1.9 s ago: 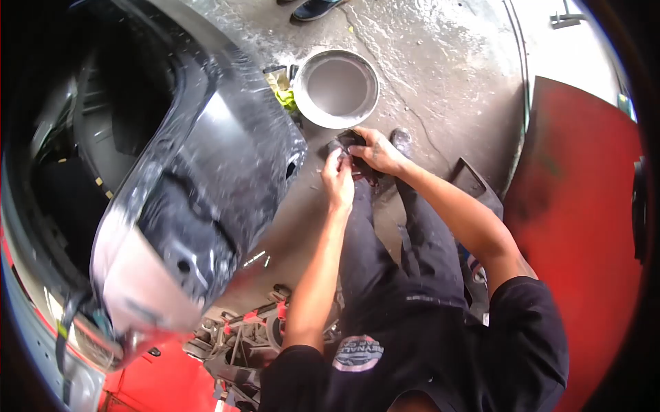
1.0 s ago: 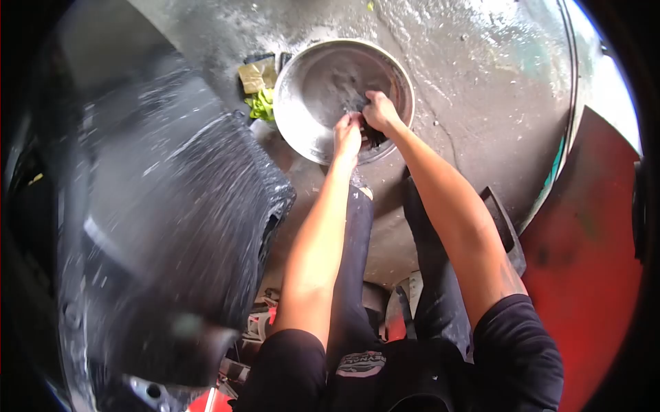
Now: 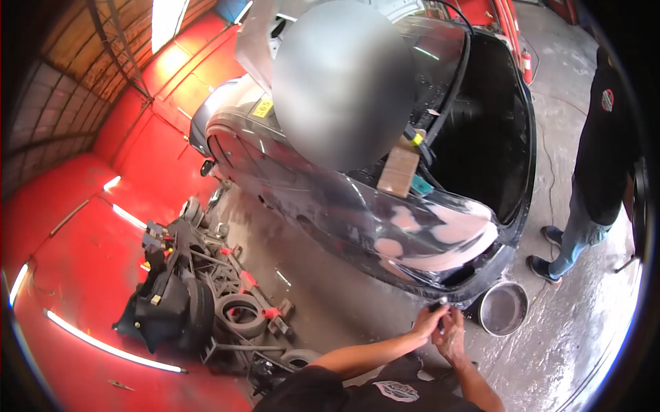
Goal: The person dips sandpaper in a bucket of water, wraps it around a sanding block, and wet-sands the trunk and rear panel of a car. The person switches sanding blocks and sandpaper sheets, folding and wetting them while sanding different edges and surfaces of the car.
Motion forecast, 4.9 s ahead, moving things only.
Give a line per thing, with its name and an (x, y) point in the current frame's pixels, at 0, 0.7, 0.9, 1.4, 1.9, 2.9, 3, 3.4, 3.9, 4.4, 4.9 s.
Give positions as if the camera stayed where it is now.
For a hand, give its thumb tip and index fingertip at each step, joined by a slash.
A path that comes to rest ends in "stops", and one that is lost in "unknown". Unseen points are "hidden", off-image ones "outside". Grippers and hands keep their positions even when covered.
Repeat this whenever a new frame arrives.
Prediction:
folded black and yellow sandpaper: (441, 311) (273, 168) (243, 91) (241, 38) (259, 5) (260, 11) (256, 17) (246, 35) (258, 85) (308, 168) (317, 169)
left hand: (447, 304)/(449, 308) (270, 152)/(267, 150) (250, 88)/(242, 88) (247, 31)/(241, 32) (258, 14)/(257, 12) (256, 17)/(256, 14) (254, 16)/(251, 18) (252, 27)/(244, 38) (257, 68)/(249, 70) (313, 156)/(307, 156) (308, 168)/(305, 161)
right hand: (433, 327)/(442, 309) (329, 217)/(321, 199) (327, 196)/(317, 178) (339, 189)/(332, 174) (342, 201)/(333, 188) (341, 205)/(333, 196) (341, 207)/(333, 197) (344, 207)/(335, 198) (338, 203)/(329, 190) (311, 193)/(321, 158) (318, 176)/(318, 165)

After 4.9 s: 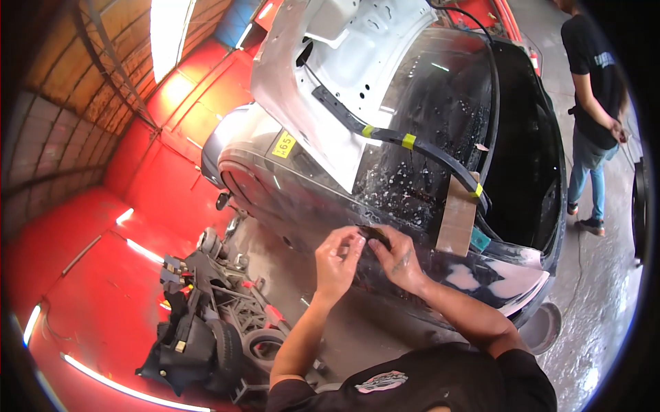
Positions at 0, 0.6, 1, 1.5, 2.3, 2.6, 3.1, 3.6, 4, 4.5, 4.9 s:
folded black and yellow sandpaper: (371, 237) (329, 173) (301, 67) (290, 56) (292, 78) (289, 71) (280, 79) (313, 107) (310, 176) (382, 251) (442, 262)
left hand: (362, 239)/(357, 229) (300, 178)/(292, 164) (336, 151)/(329, 139) (332, 151)/(322, 140) (334, 152)/(327, 139) (332, 149)/(326, 142) (333, 153)/(329, 149) (335, 156)/(326, 140) (304, 199)/(307, 178) (377, 237)/(376, 230) (440, 247)/(447, 235)
right hand: (372, 244)/(370, 230) (314, 164)/(325, 155) (282, 57)/(298, 50) (275, 58)/(282, 50) (273, 68)/(283, 59) (277, 67)/(288, 65) (268, 82)/(284, 76) (317, 116)/(321, 108) (320, 191)/(324, 179) (452, 243)/(455, 228) (479, 251)/(482, 232)

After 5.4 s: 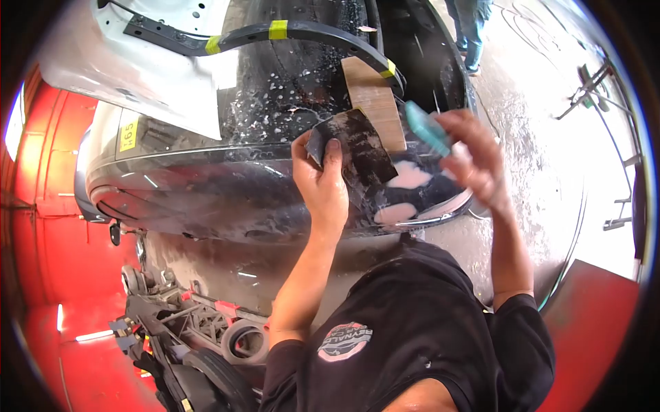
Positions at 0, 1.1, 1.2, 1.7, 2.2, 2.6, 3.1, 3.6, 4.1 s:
folded black and yellow sandpaper: (353, 147) (254, 173) (257, 177) (264, 185) (261, 179) (256, 221) (226, 303) (242, 323) (262, 331)
teal sanding block: (427, 128) (272, 176) (276, 177) (314, 117) (339, 121) stops
left hand: (333, 140)/(324, 132) (269, 191)/(259, 173) (257, 195)/(257, 179) (246, 187)/(249, 178) (279, 188)/(274, 188) (237, 233)/(238, 225) (206, 313)/(206, 304) (214, 331)/(194, 320) (238, 320)/(234, 319)
right hand: (446, 166)/(434, 117) (296, 199)/(274, 166) (294, 203)/(273, 166) (330, 147)/(313, 112) (288, 213)/(282, 157) (271, 208)/(258, 181) (223, 273)/(207, 263) (221, 308)/(221, 304) (237, 319)/(237, 314)

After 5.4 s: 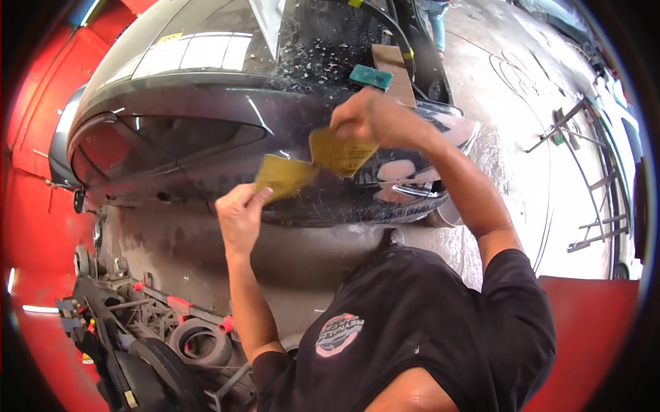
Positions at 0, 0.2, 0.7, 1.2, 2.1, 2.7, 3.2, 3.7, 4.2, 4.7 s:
folded black and yellow sandpaper: (284, 177) (228, 182) (258, 184) (276, 183) (276, 191) (272, 199) (276, 189) (274, 192) (295, 185) (303, 167)
torn yellow-backed sandpaper piece: (341, 150) (349, 75) (332, 63) (343, 54) (349, 63) stops
left hand: (267, 190)/(261, 187) (213, 191)/(211, 186) (247, 191)/(243, 179) (265, 189)/(258, 173) (270, 204)/(258, 184) (261, 206)/(259, 195) (268, 202)/(272, 197) (259, 200)/(261, 198) (289, 197)/(283, 192) (283, 168)/(279, 162)
right hand: (342, 134)/(337, 123) (368, 62)/(367, 57) (359, 52)/(358, 21) (368, 54)/(374, 31) (283, 181)/(283, 171) (294, 211)/(271, 182) (287, 178)/(289, 176) (288, 182)/(284, 174) (314, 160)/(309, 142) (381, 90)/(383, 76)

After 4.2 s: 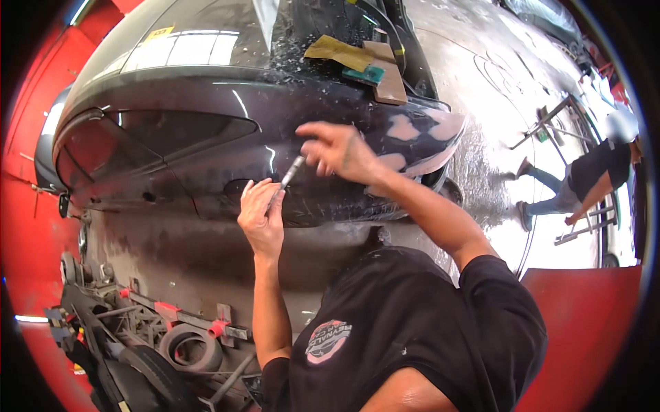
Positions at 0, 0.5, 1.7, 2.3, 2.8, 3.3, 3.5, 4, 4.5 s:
folded black and yellow sandpaper: (289, 177) (296, 160) (287, 137) (284, 153) (349, 165) (468, 172) (470, 195) (451, 206) (436, 214)
teal sanding block: (363, 74) (361, 79) (287, 147) (290, 154) (351, 167) (470, 169) hidden hidden hidden
left hand: (283, 190)/(277, 185) (276, 160)/(272, 155) (269, 159)/(268, 146) (292, 172)/(279, 155) (355, 184)/(340, 149) (456, 163)/(455, 137) (457, 119)/(455, 105) (459, 119)/(447, 100) (451, 121)/(436, 105)
right hand: (308, 152)/(302, 134) (373, 84)/(375, 71) (306, 172)/(293, 139) (317, 185)/(294, 149) (357, 200)/(356, 166) (470, 188)/(467, 173) (471, 196)/(469, 194) (430, 216)/(432, 214) (436, 209)/(436, 212)

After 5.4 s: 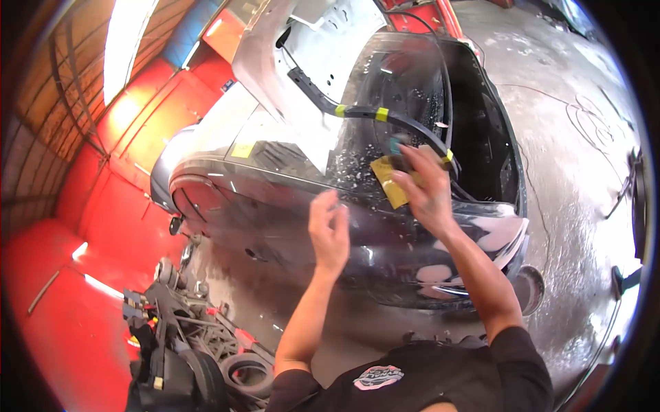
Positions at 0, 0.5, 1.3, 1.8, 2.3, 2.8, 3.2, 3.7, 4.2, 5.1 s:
folded black and yellow sandpaper: (400, 154) (302, 124) (271, 61) (268, 63) (273, 33) (277, 34) outside (270, 35) outside (277, 85)
teal sanding block: (397, 147) (304, 122) (273, 59) (268, 63) (275, 32) (279, 34) outside (273, 36) outside (277, 85)
left hand: (343, 207)/(336, 193) (236, 77)/(233, 71) (239, 77)/(234, 73) (238, 79)/(235, 71) (238, 84)/(234, 80) (242, 77)/(238, 74) stops
right hand: (394, 176)/(402, 148) (300, 141)/(304, 117) (259, 74)/(274, 50) (258, 79)/(269, 58) (261, 53)/(280, 35) (260, 44)/(282, 23) (276, 14)/outside (256, 54)/(273, 36) outside (270, 106)/(282, 79)

